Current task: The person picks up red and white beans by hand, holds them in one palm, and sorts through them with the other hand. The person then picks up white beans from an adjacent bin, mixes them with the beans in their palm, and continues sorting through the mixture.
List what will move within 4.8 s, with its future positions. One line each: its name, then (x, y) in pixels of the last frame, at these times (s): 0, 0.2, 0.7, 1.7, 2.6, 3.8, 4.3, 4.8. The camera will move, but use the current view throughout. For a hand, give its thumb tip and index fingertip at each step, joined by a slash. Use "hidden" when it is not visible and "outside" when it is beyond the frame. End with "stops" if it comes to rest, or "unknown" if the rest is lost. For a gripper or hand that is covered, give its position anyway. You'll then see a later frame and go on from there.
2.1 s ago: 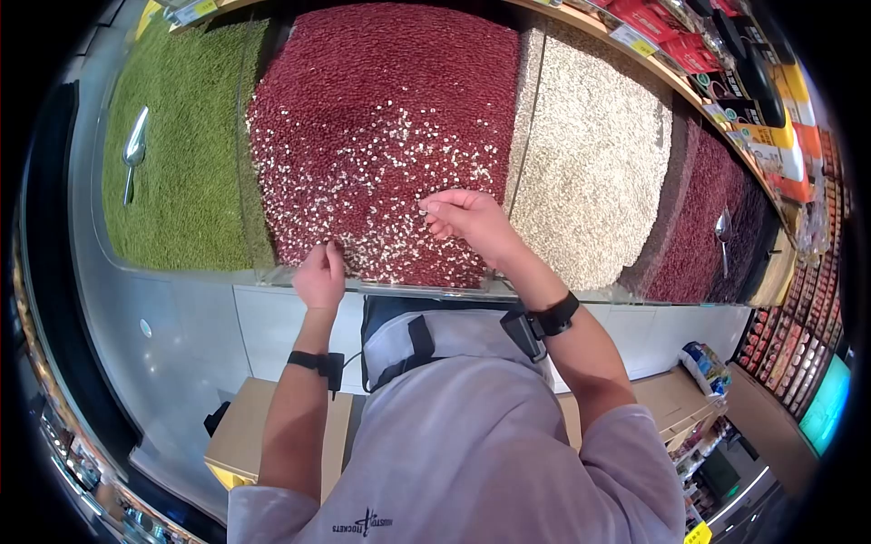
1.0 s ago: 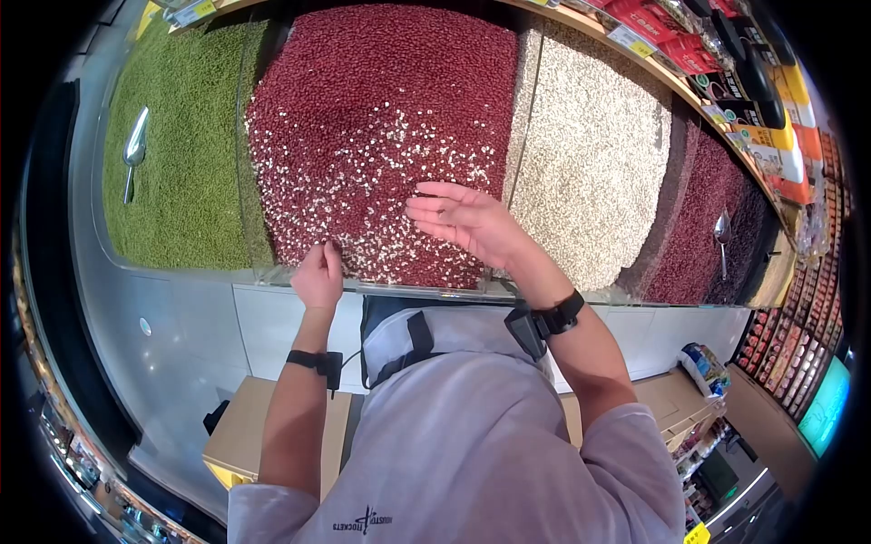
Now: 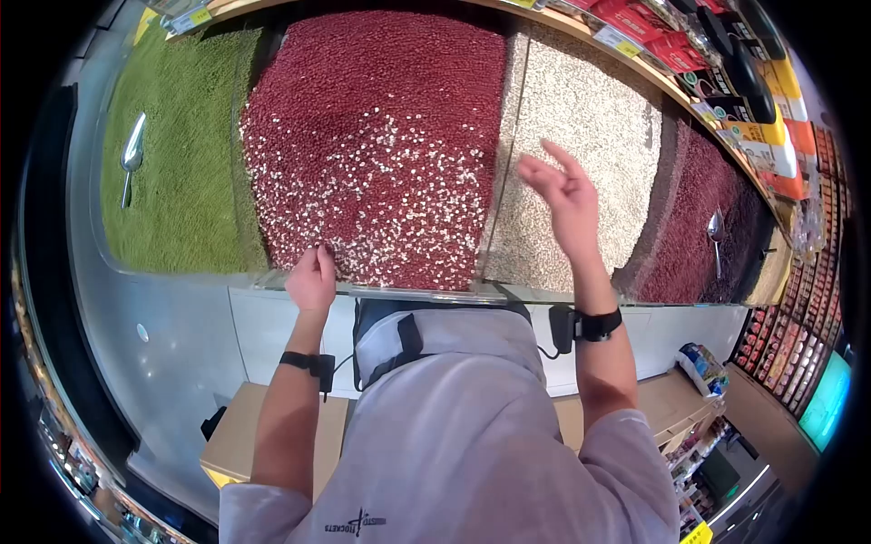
few white beans: hidden hidden hidden hidden hidden hidden (440, 203) (547, 201)
right hand: (545, 170)/(548, 138) (559, 190)/(562, 167) (416, 227)/(418, 211) (423, 202)/(414, 196) (421, 190)/(410, 192) (424, 192)/(410, 188) (444, 177)/(410, 184) (565, 181)/(547, 160)

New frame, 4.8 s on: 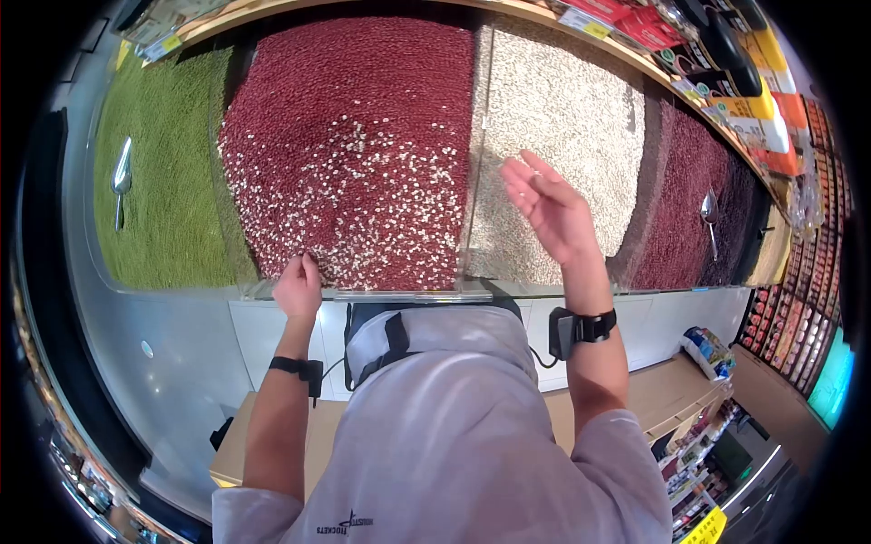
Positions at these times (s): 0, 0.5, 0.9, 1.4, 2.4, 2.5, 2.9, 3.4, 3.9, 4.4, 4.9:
small handful of red and white beans: hidden hidden hidden hidden hidden hidden hidden hidden hidden (322, 270) (393, 278)
left hand: (307, 252)/(307, 267) (305, 252)/(303, 266) (307, 251)/(304, 264) (313, 256)/(311, 263) (289, 315)/(292, 318) (280, 303)/(285, 310) (267, 293)/(276, 301) (260, 270)/(280, 277) (285, 221)/(317, 210) (325, 229)/(374, 215) (387, 229)/(426, 232)
right hand: (540, 172)/(521, 152) (598, 199)/(565, 186) (594, 230)/(587, 211) (498, 282)/(488, 277) (320, 289)/(318, 283) (318, 287)/(312, 278) (317, 278)/(318, 275) (306, 256)/(302, 252) (281, 283)/(266, 261) (349, 295)/(351, 285) (422, 276)/(417, 265)

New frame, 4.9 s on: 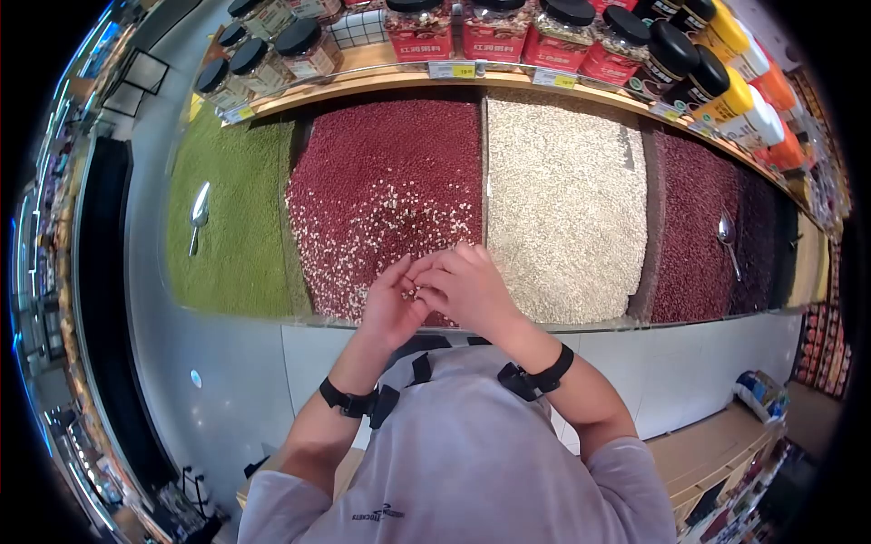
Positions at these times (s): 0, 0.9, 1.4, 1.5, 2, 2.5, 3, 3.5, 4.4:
small handful of red and white beans: (407, 292) (457, 287) (477, 294) (480, 294) (492, 300) (495, 287) (502, 289) (508, 291) hidden
left hand: (403, 256)/(431, 258) (463, 259)/(490, 267) (482, 261)/(501, 270) (484, 261)/(504, 271) (495, 266)/(513, 276) (500, 256)/(526, 270) (497, 257)/(514, 267) (508, 249)/(534, 267) (486, 245)/(518, 260)
right hand: (426, 288)/(421, 278) (525, 273)/(525, 266) (495, 298)/(496, 292) (499, 300)/(499, 294) (508, 300)/(509, 291) (551, 279)/(554, 271) (506, 296)/(507, 288) (519, 297)/(520, 285) (502, 289)/(498, 283)

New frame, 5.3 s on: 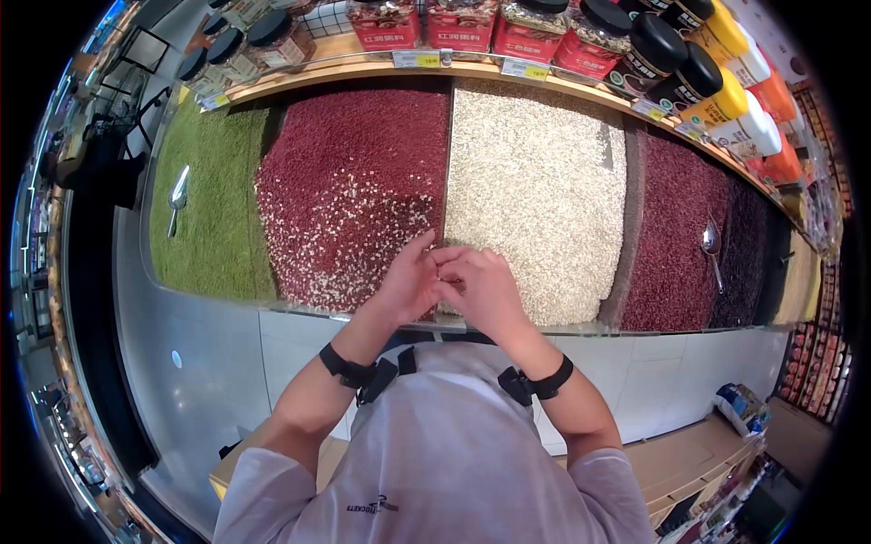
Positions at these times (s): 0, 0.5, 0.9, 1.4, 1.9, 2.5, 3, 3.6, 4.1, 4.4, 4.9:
handful of red and white beans: hidden hidden hidden hidden hidden hidden hidden hidden hidden (319, 285) (301, 258)
left hand: (430, 228)/(472, 248) (427, 227)/(468, 246) (422, 221)/(465, 239) (440, 223)/(482, 245) (440, 234)/(482, 254) (366, 258)/(379, 245) (273, 229)/(285, 214) (268, 271)/(280, 264) (298, 276)/(310, 273) (306, 267)/(315, 264) (295, 240)/(309, 240)
right hand: (444, 283)/(447, 271) (443, 272)/(445, 268) (495, 246)/(497, 237) (477, 272)/(479, 262) (476, 283)/(477, 273) (550, 276)/(551, 272) (514, 296)/(515, 294) (332, 297)/(332, 288) (335, 273)/(337, 259) (329, 272)/(332, 265) (302, 255)/(301, 240)

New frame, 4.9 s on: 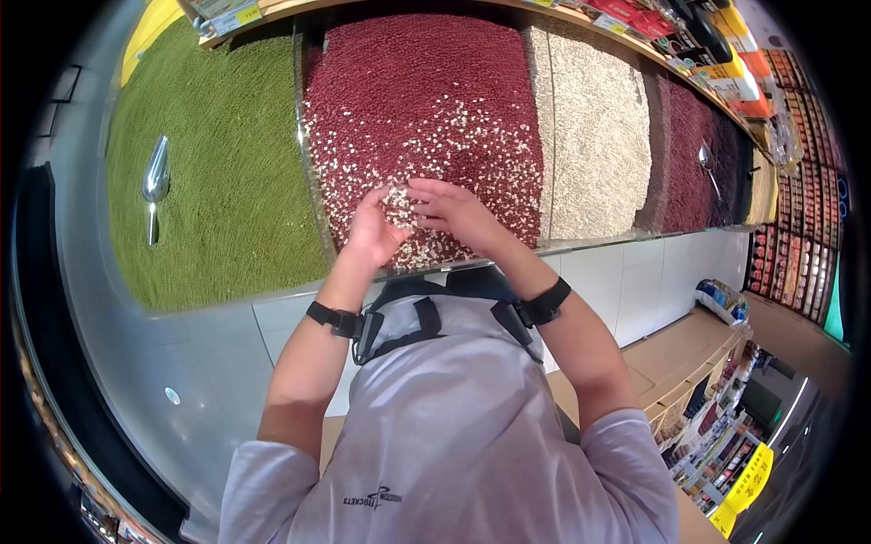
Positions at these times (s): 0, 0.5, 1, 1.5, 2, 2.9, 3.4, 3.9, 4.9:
handful of red and white beans: (397, 207) (382, 183) (445, 184) (433, 187) (423, 187) (471, 185) (487, 194) (487, 183) (542, 202)
left hand: (385, 186)/(406, 182) (375, 151)/(395, 156) (440, 156)/(460, 157) (430, 162)/(448, 163) (421, 156)/(442, 161) (459, 164)/(468, 159) (473, 164)/(487, 163) (472, 150)/(490, 155) (541, 174)/(558, 171)
right hand: (430, 197)/(411, 181) (501, 182)/(483, 173) (497, 202)/(489, 192) (518, 189)/(513, 183) (502, 190)/(498, 186) (577, 181)/(569, 178) (569, 185)/(560, 182) (552, 180)/(541, 177) (565, 210)/(563, 201)

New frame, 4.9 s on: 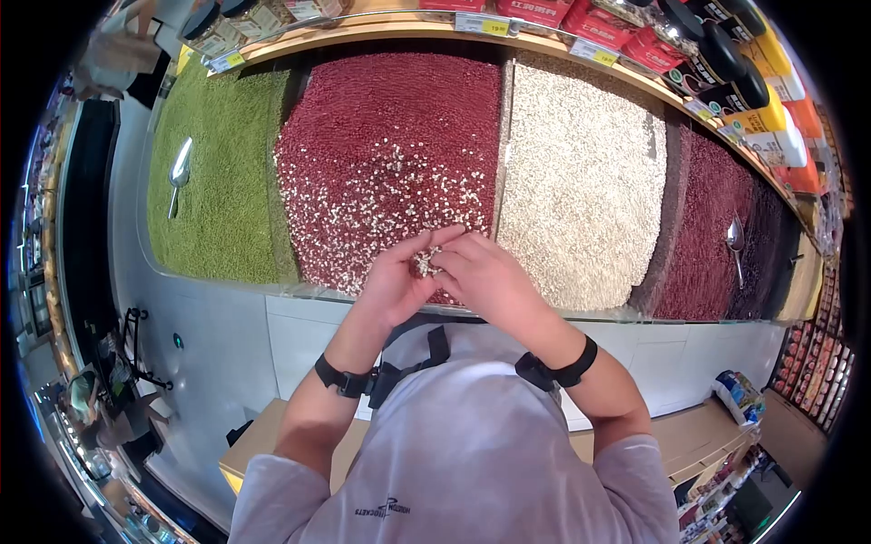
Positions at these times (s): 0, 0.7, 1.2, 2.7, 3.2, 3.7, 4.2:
handful of red and white beans: (425, 261) (412, 253) (415, 249) (408, 252) (378, 261) (393, 275) (427, 290)
left hand: (426, 231)/(460, 229) (410, 223)/(441, 220) (415, 219)/(448, 219) (402, 228)/(425, 218) (368, 236)/(393, 225) (386, 249)/(413, 242) (426, 266)/(447, 261)
right hand: (446, 274)/(445, 264) (456, 258)/(443, 232) (495, 251)/(496, 240) (426, 252)/(418, 238) (392, 262)/(389, 257) (419, 283)/(416, 268) (452, 289)/(451, 274)

